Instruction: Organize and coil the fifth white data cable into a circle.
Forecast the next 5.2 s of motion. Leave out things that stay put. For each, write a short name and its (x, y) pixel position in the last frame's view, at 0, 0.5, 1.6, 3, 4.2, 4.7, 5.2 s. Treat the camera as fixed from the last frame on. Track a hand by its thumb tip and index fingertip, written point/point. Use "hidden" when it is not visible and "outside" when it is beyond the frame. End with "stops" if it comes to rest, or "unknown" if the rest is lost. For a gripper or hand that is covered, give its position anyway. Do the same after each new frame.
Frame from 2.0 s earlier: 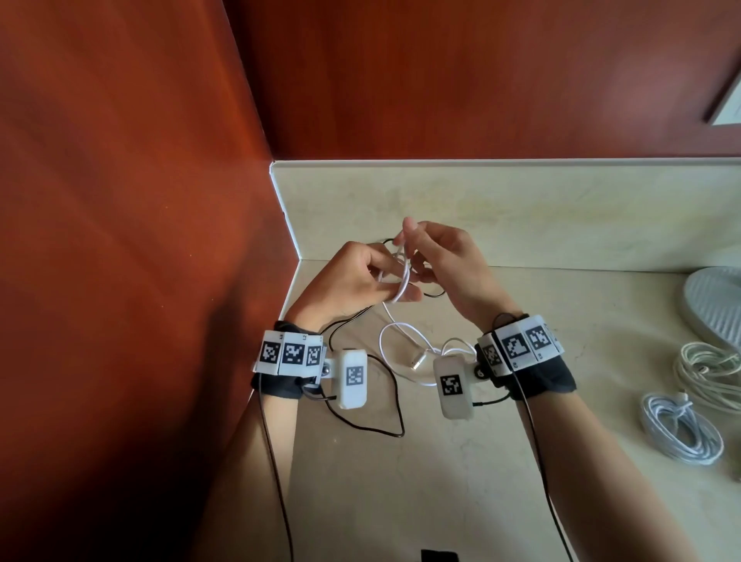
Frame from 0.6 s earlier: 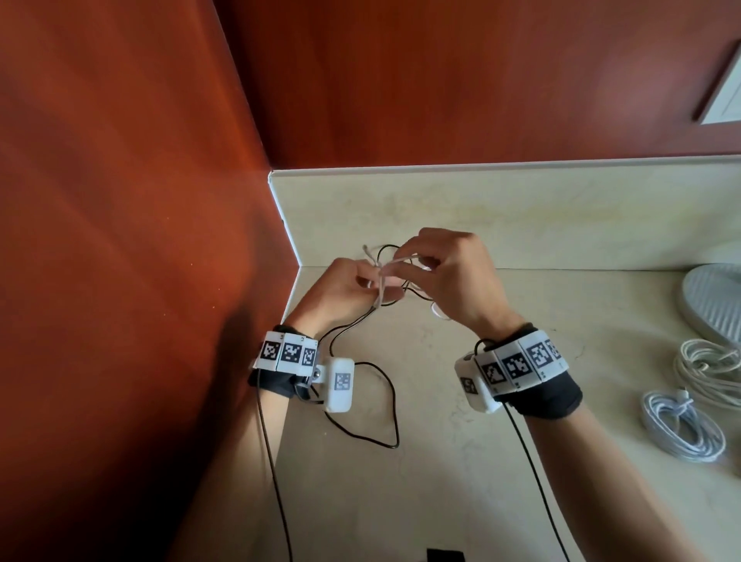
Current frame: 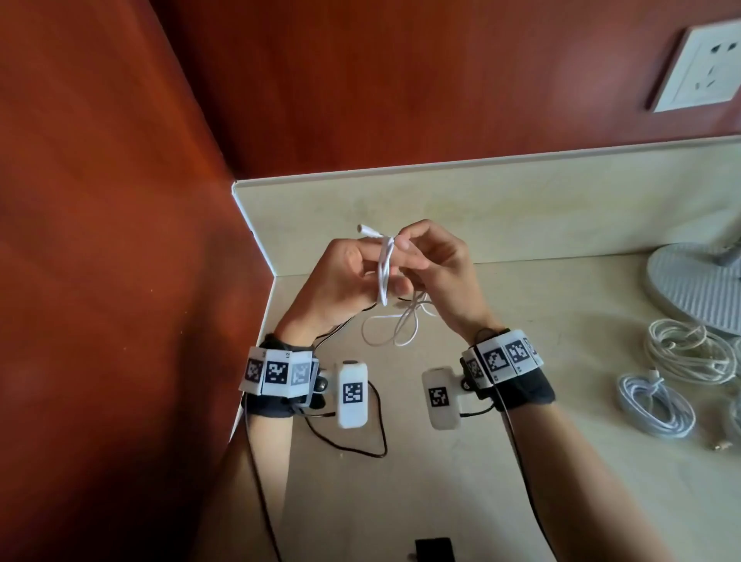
white USB data cable: (386, 270) (420, 237) (365, 214) (324, 205) (322, 207) (319, 212) (379, 224)
left hand: (411, 284)/(416, 249) (446, 216)/(457, 222) (371, 188)/(396, 224) (311, 181)/(345, 211) (308, 179)/(341, 210) (307, 185)/(335, 211) (383, 187)/(410, 227)
right hand: (398, 243)/(398, 249) (431, 231)/(421, 261) (457, 247)/(429, 248) (462, 290)/(463, 294) (431, 288)/(417, 289) (453, 289)/(438, 245) (417, 278)/(421, 256)

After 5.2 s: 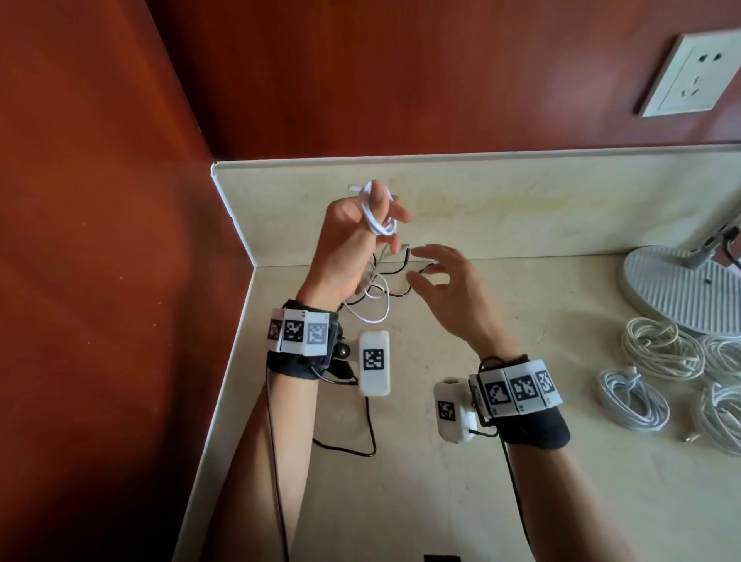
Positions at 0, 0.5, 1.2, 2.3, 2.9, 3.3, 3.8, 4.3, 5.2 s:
white USB data cable: (377, 214) (360, 205) (306, 193) (279, 188) (333, 196) (337, 187) (286, 189) (363, 202) (404, 273)
left hand: (387, 173)/(407, 219) (355, 167)/(392, 210) (285, 164)/(331, 197) (255, 158)/(293, 181) (318, 159)/(350, 197) (302, 144)/(350, 191) (263, 159)/(307, 190) (353, 164)/(393, 207) (439, 288)/(420, 289)
right hand: (408, 273)/(412, 250) (417, 295)/(410, 287) (405, 296)/(423, 294) (476, 296)/(449, 278) (423, 275)/(433, 241) (423, 276)/(407, 272) (451, 297)/(443, 270) (404, 248)/(386, 263) (412, 243)/(425, 240)

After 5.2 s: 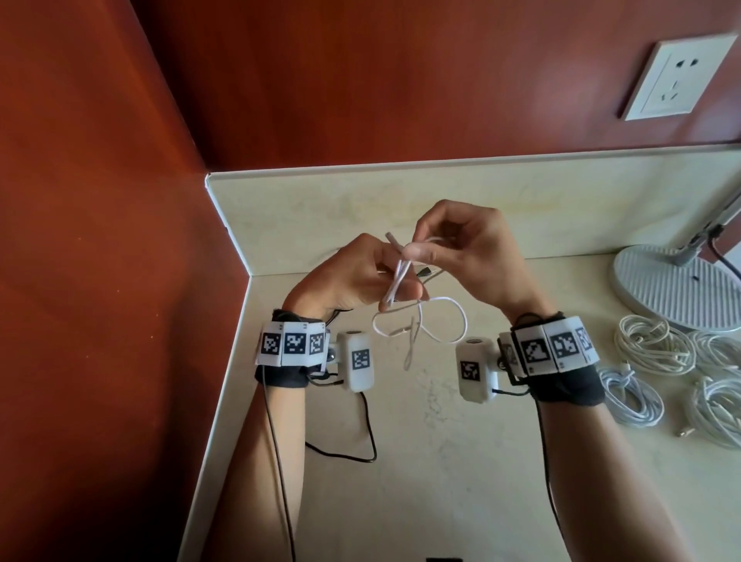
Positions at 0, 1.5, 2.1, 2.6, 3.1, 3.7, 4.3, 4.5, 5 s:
white USB data cable: (399, 278) (398, 266) (363, 228) (343, 223) (367, 265) (364, 261) (311, 215) (290, 210) (339, 221)
left hand: (434, 292)/(416, 293) (437, 269)/(418, 286) (378, 201)/(392, 233) (351, 198)/(366, 230) (378, 262)/(349, 281) (405, 269)/(394, 278) (312, 183)/(347, 222) (273, 175)/(325, 208) (350, 188)/(369, 235)
right hand: (406, 249)/(420, 245) (405, 231)/(416, 279) (367, 284)/(370, 297) (379, 295)/(372, 302) (376, 257)/(391, 259) (378, 244)/(375, 244) (425, 236)/(413, 232) (443, 248)/(433, 251) (423, 258)/(395, 216)

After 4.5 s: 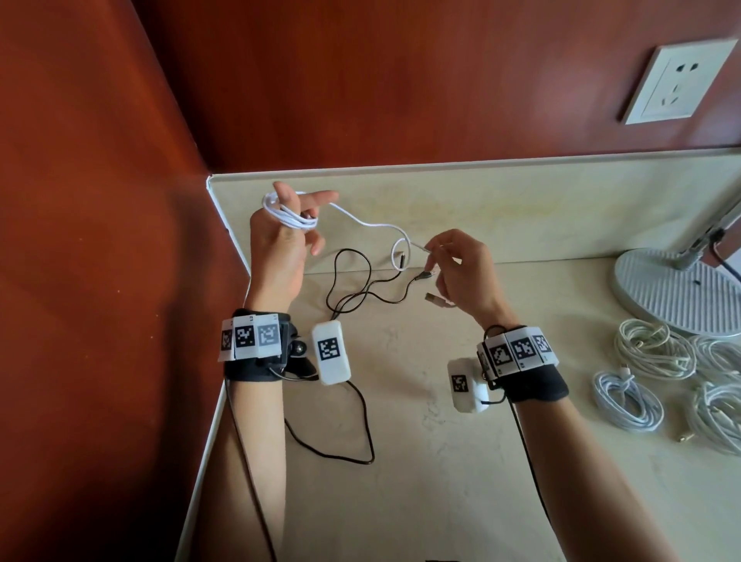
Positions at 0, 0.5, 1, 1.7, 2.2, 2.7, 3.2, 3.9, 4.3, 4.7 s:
white USB data cable: (289, 212) (337, 223) (348, 226) (342, 230) (374, 234) (341, 225) (308, 231) (415, 271) (395, 250) (404, 246)
left hand: (273, 178)/(324, 210) (348, 191)/(368, 237) (366, 194)/(385, 233) (352, 209)/(365, 232) (400, 221)/(401, 229) (351, 218)/(361, 212) (337, 220)/(316, 229) (451, 299)/(450, 279) (430, 262)/(419, 270) (425, 250)/(415, 229)
right hand: (442, 251)/(432, 253) (422, 260)/(395, 219) (398, 235)/(386, 235) (378, 267)/(361, 263) (404, 250)/(393, 268) (378, 265)/(383, 300) (382, 282)/(400, 305) (424, 177)/(427, 215) (399, 251)/(409, 283) (408, 253)/(407, 288)

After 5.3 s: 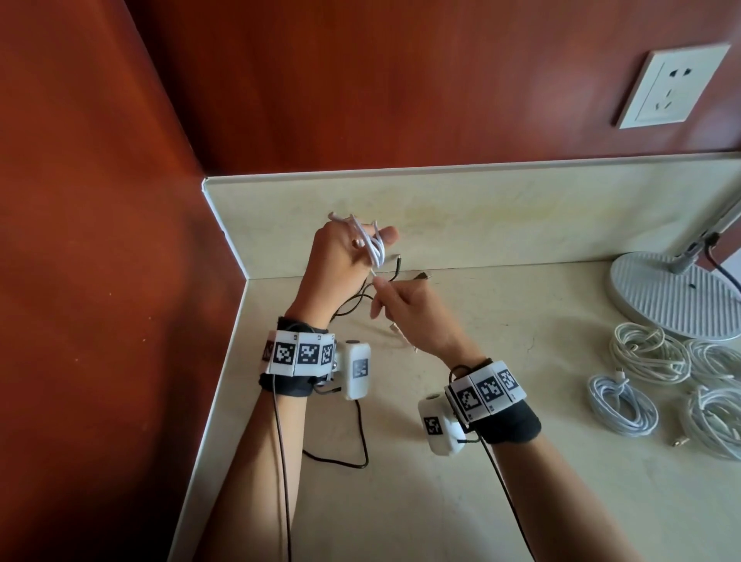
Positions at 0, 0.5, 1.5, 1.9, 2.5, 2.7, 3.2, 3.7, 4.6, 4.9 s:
white USB data cable: (369, 241) (403, 286) (378, 244) (349, 232) (334, 243) (359, 259) (393, 275) (391, 268) (355, 235) (342, 232)
left hand: (387, 235)/(393, 242) (408, 289)/(410, 282) (401, 222)/(411, 222) (339, 200)/(381, 193) (350, 238)/(350, 262) (382, 266)/(366, 282) (424, 281)/(437, 285) (433, 274)/(420, 259) (357, 195)/(405, 213) (337, 190)/(388, 212)
right hand: (381, 278)/(380, 313) (390, 241)/(386, 239) (401, 248)/(386, 252) (388, 261)/(375, 279) (373, 274)/(378, 294) (372, 250)/(386, 268) (395, 232)/(409, 251) (405, 235)/(408, 258) (387, 241)/(378, 261) (381, 257)/(360, 254)

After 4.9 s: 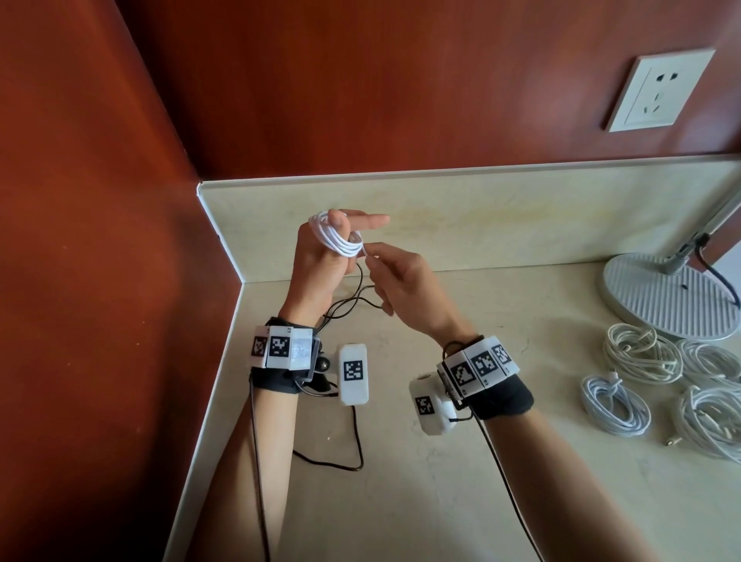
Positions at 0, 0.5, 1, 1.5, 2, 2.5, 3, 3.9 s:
white USB data cable: (336, 235) (325, 236) (355, 238) (394, 246) (396, 240) (395, 248) (409, 241) (361, 235)
left hand: (329, 194)/(381, 215) (326, 203)/(368, 226) (362, 263)/(372, 245) (378, 247)/(391, 250) (369, 229)/(370, 236) (374, 231)/(388, 243) (396, 227)/(398, 244) (336, 217)/(343, 244)
right hand: (375, 260)/(353, 257) (334, 311)/(341, 288) (359, 265)/(351, 265) (414, 236)/(402, 254) (419, 235)/(408, 253) (402, 243)/(398, 267) (418, 251)/(430, 264) (399, 254)/(397, 256)

